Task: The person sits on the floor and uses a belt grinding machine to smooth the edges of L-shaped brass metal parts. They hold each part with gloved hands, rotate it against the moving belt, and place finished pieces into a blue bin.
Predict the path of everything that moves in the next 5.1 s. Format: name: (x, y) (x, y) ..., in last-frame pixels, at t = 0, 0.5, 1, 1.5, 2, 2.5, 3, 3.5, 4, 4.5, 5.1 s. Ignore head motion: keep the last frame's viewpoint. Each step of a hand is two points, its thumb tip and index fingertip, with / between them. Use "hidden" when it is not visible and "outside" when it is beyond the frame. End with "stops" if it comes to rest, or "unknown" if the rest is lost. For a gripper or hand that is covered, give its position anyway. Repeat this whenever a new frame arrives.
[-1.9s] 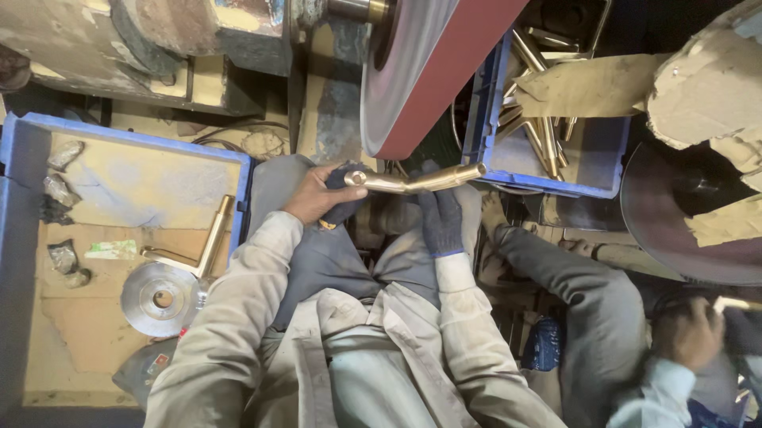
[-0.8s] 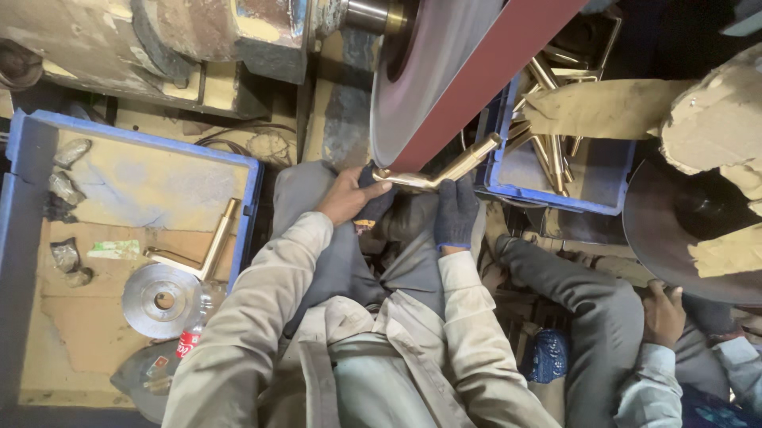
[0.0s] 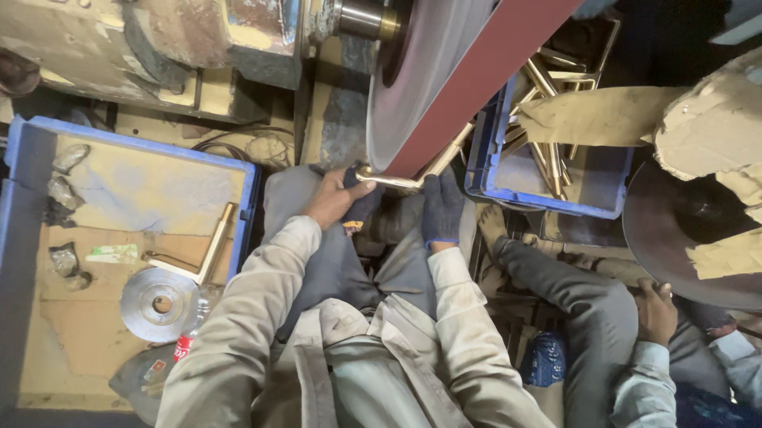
L-shaped brass part: (416, 184) (398, 184) (410, 186) (409, 186) (401, 184) (403, 184) (415, 187) (402, 183) (401, 182) (418, 187) (399, 184)
left hand: (373, 184)/(377, 178) (363, 180)/(368, 176) (375, 182)/(378, 182) (374, 182)/(377, 184) (365, 179)/(369, 181) (369, 178)/(372, 181) (381, 182)/(385, 182) (369, 177)/(371, 183) (370, 176)/(373, 179) (386, 183)/(389, 183) (366, 176)/(361, 182)
right hand: (431, 178)/(430, 171) (422, 170)/(420, 159) (435, 167)/(428, 173) (434, 165)/(427, 174) (428, 162)/(418, 167) (430, 161)/(419, 165) (442, 160)/(431, 163) (429, 159)/(419, 162) (431, 159)/(418, 163) (444, 164)/(438, 164) (425, 162)/(413, 167)

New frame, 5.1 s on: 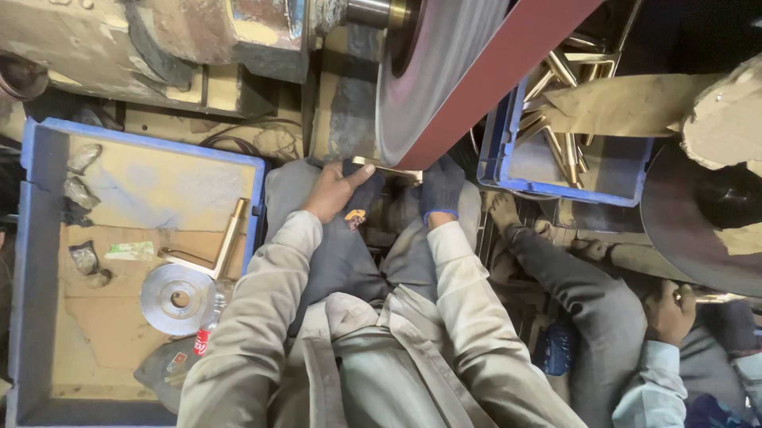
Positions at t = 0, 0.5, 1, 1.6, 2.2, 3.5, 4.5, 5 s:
L-shaped brass part: (405, 174) (430, 183) (440, 186) (432, 182) (437, 195) (425, 183) (415, 178) (419, 181)
dark cloth pad with orange patch: (362, 195) (374, 207) (389, 204) (386, 197) (386, 205) (372, 205) (370, 199) (365, 204)
left hand: (370, 167)/(365, 173) (383, 190)/(388, 183) (396, 182)/(399, 181) (393, 173)/(397, 175) (396, 183)/(400, 180) (380, 183)/(385, 178) (375, 177)/(379, 175) (372, 182)/(377, 177)
right hand: (431, 151)/(419, 156) (440, 169)/(452, 163) (459, 168)/(460, 167) (449, 164)/(452, 163) (456, 176)/(461, 175) (446, 169)/(460, 152) (438, 158)/(449, 141) (444, 166)/(441, 157)

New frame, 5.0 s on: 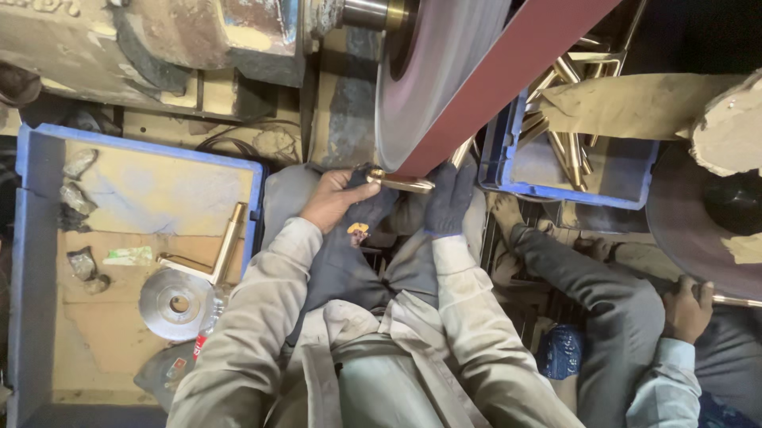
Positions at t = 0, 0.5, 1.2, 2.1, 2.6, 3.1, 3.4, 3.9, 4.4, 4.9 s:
L-shaped brass part: (421, 185) (403, 178) (400, 175) (409, 184) (394, 177) (400, 238) (390, 256) (388, 243) (389, 244) (391, 238)
dark cloth pad with orange patch: (367, 209) (365, 201) (364, 196) (360, 211) (354, 201) (349, 221) (361, 221) (366, 216) (365, 218) (364, 211)
left hand: (374, 187)/(379, 181) (371, 175)/(374, 177) (369, 169)/(372, 172) (366, 185)/(373, 178) (359, 169)/(360, 172) (361, 199)/(366, 193) (376, 204)/(388, 201) (385, 194)/(399, 194) (385, 187)/(398, 190) (377, 183)/(389, 190)
right hand: (446, 170)/(444, 161) (424, 163)/(426, 148) (424, 160)/(426, 144) (432, 171)/(438, 152) (421, 168)/(423, 153) (426, 230)/(426, 213) (427, 255)/(409, 255) (424, 245)/(409, 239) (423, 244)/(410, 243) (424, 237)/(414, 239)

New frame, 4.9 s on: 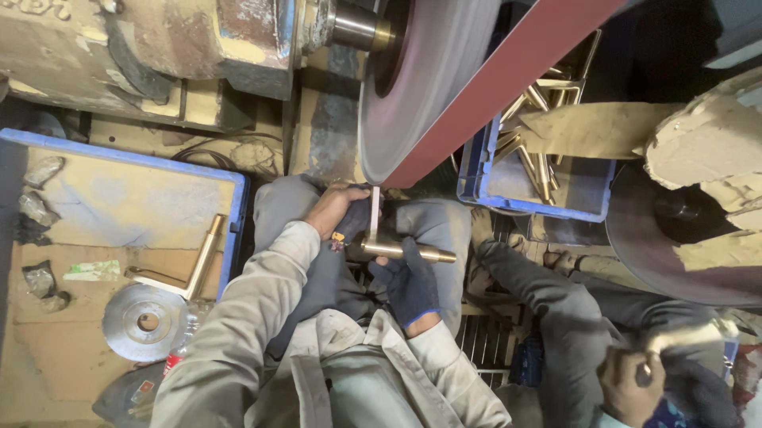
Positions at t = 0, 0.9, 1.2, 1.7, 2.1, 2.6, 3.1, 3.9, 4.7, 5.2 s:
L-shaped brass part: (379, 245) (413, 281) (420, 268) (409, 204) (403, 197) (395, 197) (380, 192) (369, 188) (396, 197) (410, 201)
dark cloth pad with orange patch: (351, 219) (350, 255) (347, 255) (356, 220) (356, 215) (351, 211) (339, 207) (336, 210) (359, 212) (368, 218)
left hand: (365, 191)/(376, 198) (357, 244)/(364, 218) (362, 245)/(368, 223) (361, 202)/(369, 198) (361, 193)/(366, 194) (354, 189)/(359, 193) (341, 184)/(345, 188) (336, 185)/(341, 190) (359, 189)/(364, 191) (373, 195)/(377, 197)
right hand: (410, 244)/(401, 246) (451, 256)/(433, 253) (448, 227)/(433, 222) (432, 180)/(422, 185) (416, 187)/(410, 172) (420, 177)/(410, 179) (405, 183)/(399, 181) (391, 179)/(392, 183) (402, 201)/(404, 186) (431, 186)/(427, 189)

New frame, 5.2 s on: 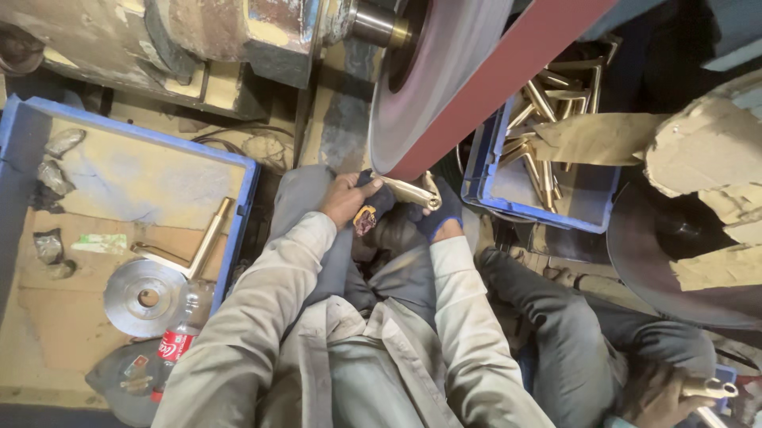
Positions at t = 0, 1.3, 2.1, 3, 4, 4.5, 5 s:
L-shaped brass part: (414, 193) (381, 251) (400, 205) (402, 188) (401, 286) (411, 297) (413, 266)
dark cloth pad with orange patch: (373, 203) (360, 212) (369, 197) (369, 186) (368, 259) (378, 271) (374, 240)
left hand: (380, 181)/(383, 184) (374, 191)/(382, 191) (371, 169)/(380, 176) (366, 164)/(380, 165) (376, 238)/(389, 225) (385, 245)/(396, 234) (381, 217)/(385, 216)
right hand: (436, 181)/(432, 184) (424, 258)/(407, 251) (439, 203)/(422, 196) (436, 176)/(419, 170) (453, 272)/(427, 268) (461, 292)/(438, 286) (464, 264)/(439, 258)

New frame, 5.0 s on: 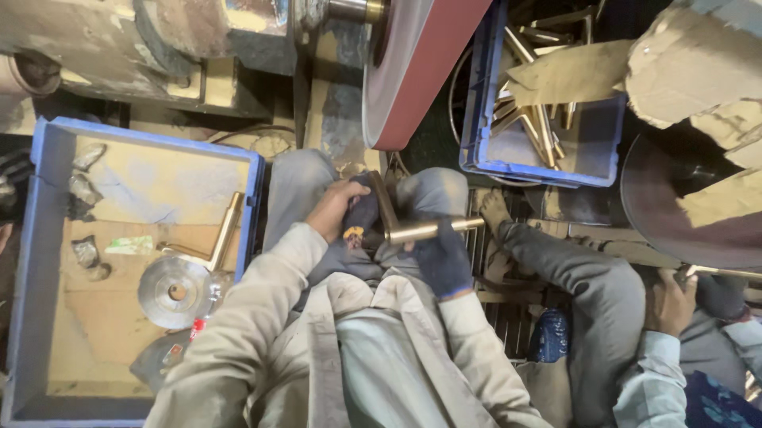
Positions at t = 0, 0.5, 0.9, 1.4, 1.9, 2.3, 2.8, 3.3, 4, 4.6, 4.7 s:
L-shaped brass part: (399, 233) (400, 175) (396, 167) (389, 195) (391, 230) (328, 210) (276, 218) (238, 224) (222, 220) stops
dark cloth pad with orange patch: (360, 213) (362, 173) (359, 170) (352, 186) (390, 248) (338, 228) (279, 204) (223, 182) (308, 177) stops
left hand: (362, 189)/(368, 188) (365, 148)/(372, 148) (360, 147)/(369, 143) (358, 172)/(359, 171) (412, 251)/(406, 230) (321, 206)/(311, 190) (208, 180)/(192, 179) (247, 180)/(225, 177) (325, 178)/(307, 152) (320, 173)/(309, 147) (316, 173)/(305, 147)
right hand: (446, 222)/(421, 220) (434, 165)/(412, 164) (426, 156)/(406, 158) (427, 186)/(413, 188) (380, 260)/(382, 240) (391, 246)/(397, 228) (390, 241)/(395, 229) (393, 237)/(397, 226) (596, 119)/(600, 119) (577, 100)/(580, 103) (576, 98)/(579, 101)

